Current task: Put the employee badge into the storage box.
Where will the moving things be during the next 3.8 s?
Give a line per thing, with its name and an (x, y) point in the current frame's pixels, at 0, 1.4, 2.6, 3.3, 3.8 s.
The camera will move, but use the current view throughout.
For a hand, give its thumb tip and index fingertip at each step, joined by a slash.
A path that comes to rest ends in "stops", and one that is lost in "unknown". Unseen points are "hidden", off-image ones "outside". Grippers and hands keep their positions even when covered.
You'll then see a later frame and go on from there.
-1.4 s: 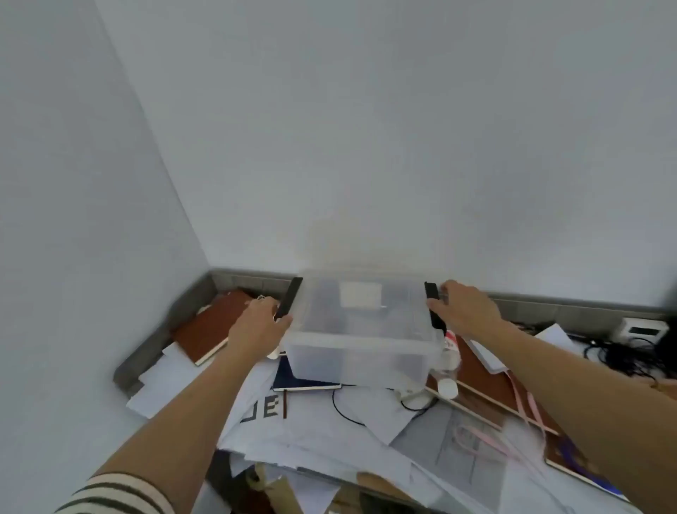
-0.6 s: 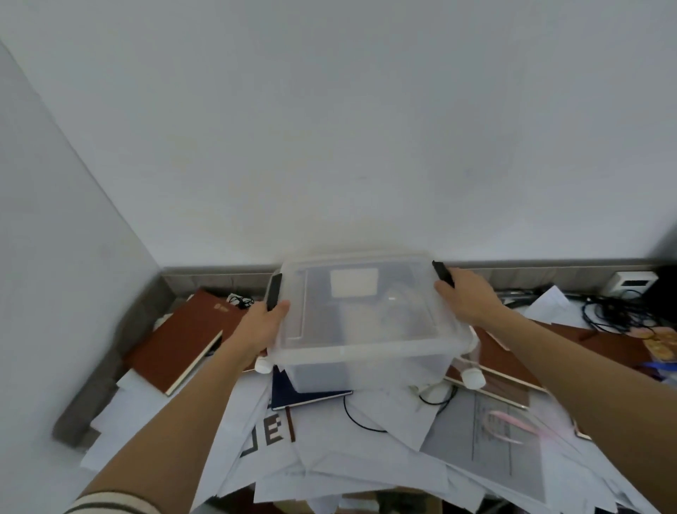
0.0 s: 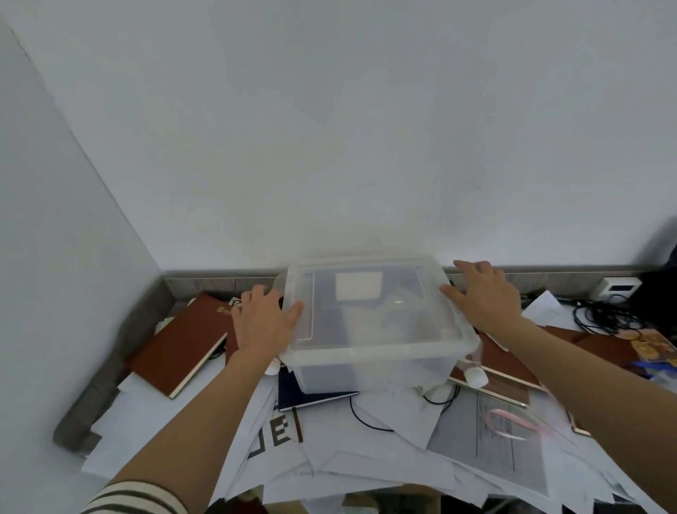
clear plastic box lid: (372, 307) (206, 336) stops
badge with pink lanyard: (497, 329) (497, 329) (497, 329) (492, 324) (516, 303)
left hand: (299, 299)/(282, 300) (135, 406)/(128, 399) (325, 265)/(326, 261) (479, 323)/(469, 305) (475, 322)/(467, 305)
right hand: (442, 283)/(457, 262) (247, 291)/(240, 275) (415, 217)/(413, 211) (497, 331)/(508, 312) (530, 311)/(531, 306)

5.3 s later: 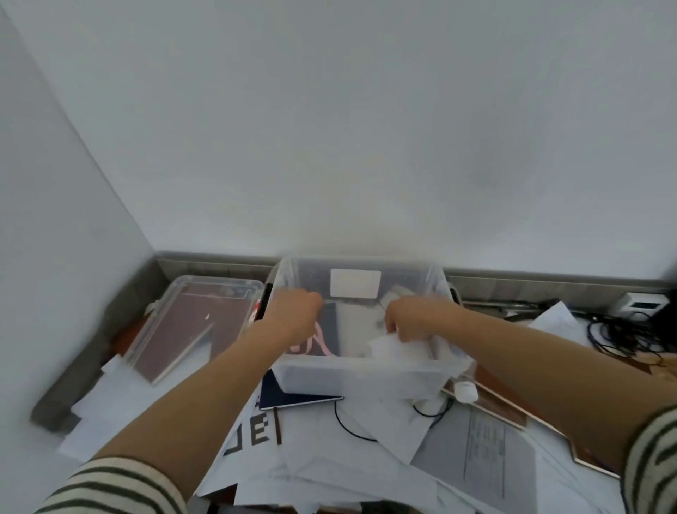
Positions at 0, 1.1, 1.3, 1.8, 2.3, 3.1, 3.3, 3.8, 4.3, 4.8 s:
badge with pink lanyard: (391, 346) (309, 331) (309, 331) (309, 331) (309, 331) (309, 331) (309, 331) (309, 331) hidden hidden
badge with dark blue lanyard: outside outside outside outside outside outside (620, 182) (421, 328) (385, 351) hidden
left hand: (308, 312)/(314, 314) (609, 434)/(599, 420) (639, 484)/(617, 437) (617, 382)/(625, 384) (544, 331)/(537, 320) (493, 234)/(505, 231) (390, 179)/(400, 166) (309, 323)/(310, 326) (306, 351)/(311, 342) (473, 282)/(473, 281)
right hand: (404, 333)/(392, 333) outside outside outside outside (676, 199)/(665, 198) (600, 175)/(578, 172) (424, 306)/(408, 310) (412, 351)/(400, 340) (582, 320)/(571, 313)

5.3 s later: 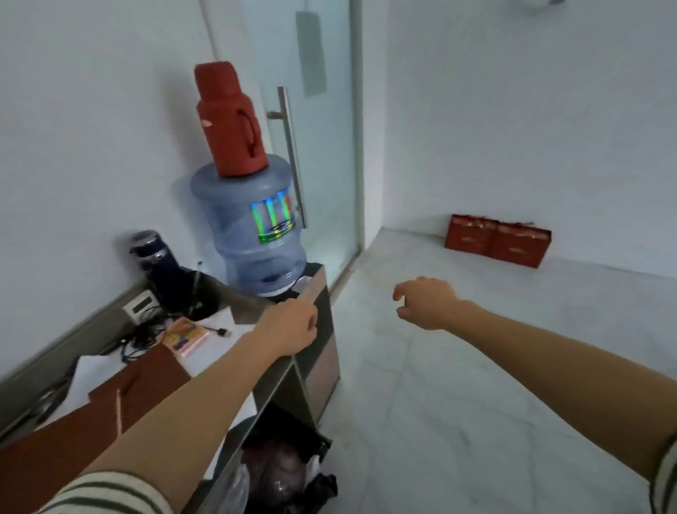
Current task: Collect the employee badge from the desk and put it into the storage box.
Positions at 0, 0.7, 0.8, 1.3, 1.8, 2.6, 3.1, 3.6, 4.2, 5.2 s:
left hand: (317, 325)/(314, 324) (606, 255)/(603, 256) (639, 263)/(636, 265) outside outside outside outside outside outside outside
right hand: (397, 305)/(392, 296) outside outside outside outside outside outside outside outside outside

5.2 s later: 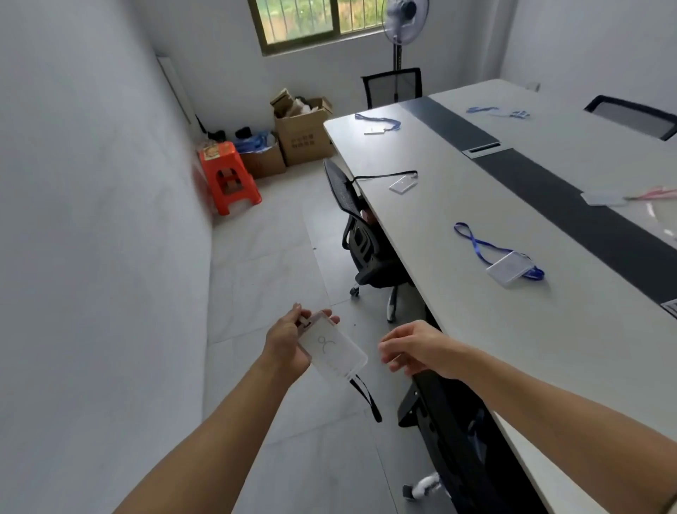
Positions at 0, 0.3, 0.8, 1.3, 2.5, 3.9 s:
badge with black lanyard: (332, 348) (345, 301) (355, 231) (377, 209) (360, 159) (326, 147)
badge with dark blue lanyard: (510, 268) (510, 268) (510, 268) (509, 264) (371, 126) (326, 146)
left hand: (303, 307)/(310, 318) (335, 263)/(339, 271) (363, 200)/(368, 209) (386, 186)/(388, 191) (365, 124)/(375, 139) (327, 127)/(332, 132)
right hand: (378, 346)/(380, 350) (440, 291)/(440, 295) (481, 282)/(481, 287) (490, 268)/(509, 281) (372, 120)/(377, 120) (395, 180)/(411, 179)

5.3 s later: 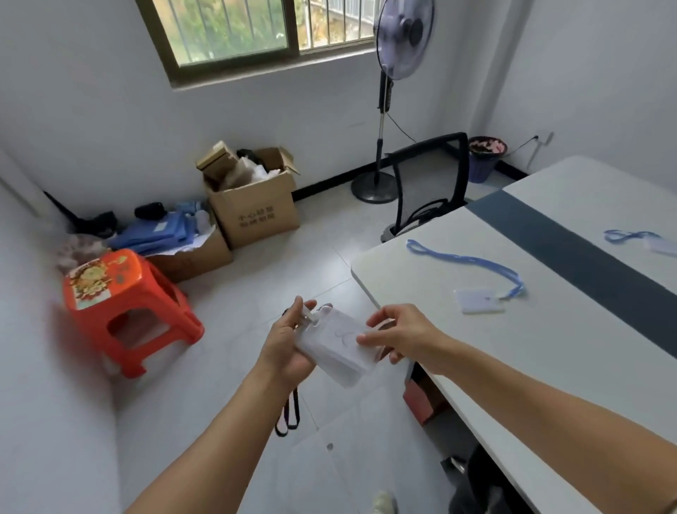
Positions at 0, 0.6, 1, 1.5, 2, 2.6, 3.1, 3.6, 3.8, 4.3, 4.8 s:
badge with black lanyard: (334, 355) (342, 253) (365, 236) (383, 224) (366, 185) (319, 125) (352, 99) (389, 83) (405, 74) (462, 77) (531, 75)
badge with dark blue lanyard: (337, 350) (344, 251) (367, 235) (385, 223) (367, 185) (321, 123) (353, 99) (390, 82) (407, 74) (463, 77) (532, 75)
badge with black lanyard: (342, 339) (347, 255) (370, 243) (384, 233) (370, 194) (326, 131) (356, 107) (393, 89) (409, 80) (465, 81) (533, 78)
badge with light blue lanyard: (479, 302) (479, 302) (479, 302) (484, 285) (418, 154) (334, 112) (357, 101) (394, 87) (410, 77) (468, 81) (535, 80)
left hand: (303, 298)/(317, 306) (338, 218)/(337, 225) (379, 208)/(375, 213) (397, 201)/(392, 205) (375, 162)/(373, 167) (319, 99)/(326, 101) (355, 77)/(357, 84) (398, 65)/(395, 70) (418, 59)/(413, 62) (481, 64)/(475, 65) (555, 64)/(548, 64)
right hand: (356, 338)/(368, 330) (356, 235)/(351, 258) (454, 276)/(458, 286) (475, 275)/(493, 283) (420, 147)/(420, 148) (339, 106)/(340, 108) (361, 96)/(356, 104) (398, 85)/(393, 90) (413, 76)/(407, 80) (472, 81)/(468, 84) (551, 95)/(548, 99)

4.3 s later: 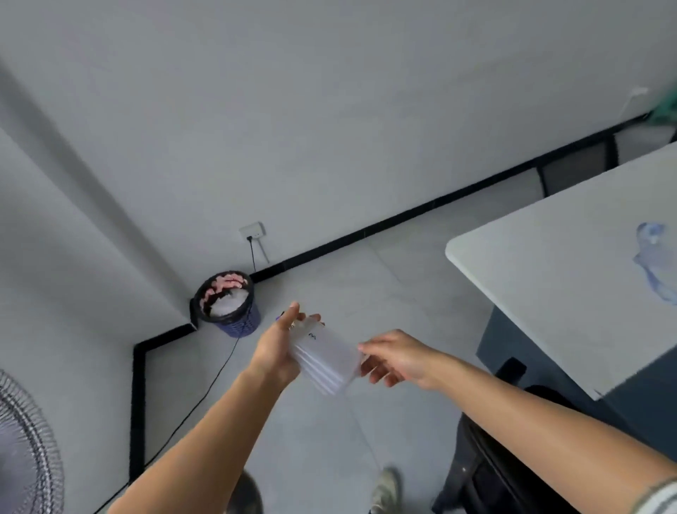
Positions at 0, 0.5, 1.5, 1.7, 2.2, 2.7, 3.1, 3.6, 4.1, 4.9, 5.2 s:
badge with black lanyard: (320, 366) (346, 230) (460, 133) (486, 128) (543, 123) (590, 150) (600, 158) (578, 118) (548, 78) (615, 62) (650, 58)
badge with dark blue lanyard: (324, 362) (348, 229) (463, 133) (488, 128) (545, 124) (592, 151) (602, 159) (580, 119) (551, 77) (617, 61) (652, 57)
badge with black lanyard: (327, 358) (351, 227) (465, 133) (491, 128) (548, 124) (594, 153) (604, 160) (583, 119) (553, 77) (619, 61) (654, 57)
badge with light blue lanyard: (330, 353) (354, 238) (469, 150) (494, 145) (550, 143) (587, 172) (596, 180) (582, 138) (556, 91) (619, 75) (654, 71)
badge with light blue lanyard: (658, 258) (658, 258) (658, 258) (658, 258) (658, 258) (654, 256) (670, 238) (658, 109) (580, 64) (624, 65) (659, 61)
left hand: (305, 305)/(306, 320) (346, 192)/(343, 200) (483, 113)/(478, 117) (513, 110)/(506, 113) (582, 107)/(573, 114) (632, 145)/(621, 146) (641, 154)/(630, 156) (611, 105)/(605, 108) (568, 56)/(570, 62) (631, 48)/(629, 52) (673, 42)/(669, 42)
right hand: (358, 349)/(358, 361) (395, 227)/(396, 234) (513, 179)/(511, 186) (539, 181)/(537, 184) (593, 196)/(588, 201) (654, 244)/(676, 262) outside/(671, 236) (675, 98)/(668, 105) (591, 53)/(586, 60) (629, 57)/(620, 64) (665, 58)/(654, 64)

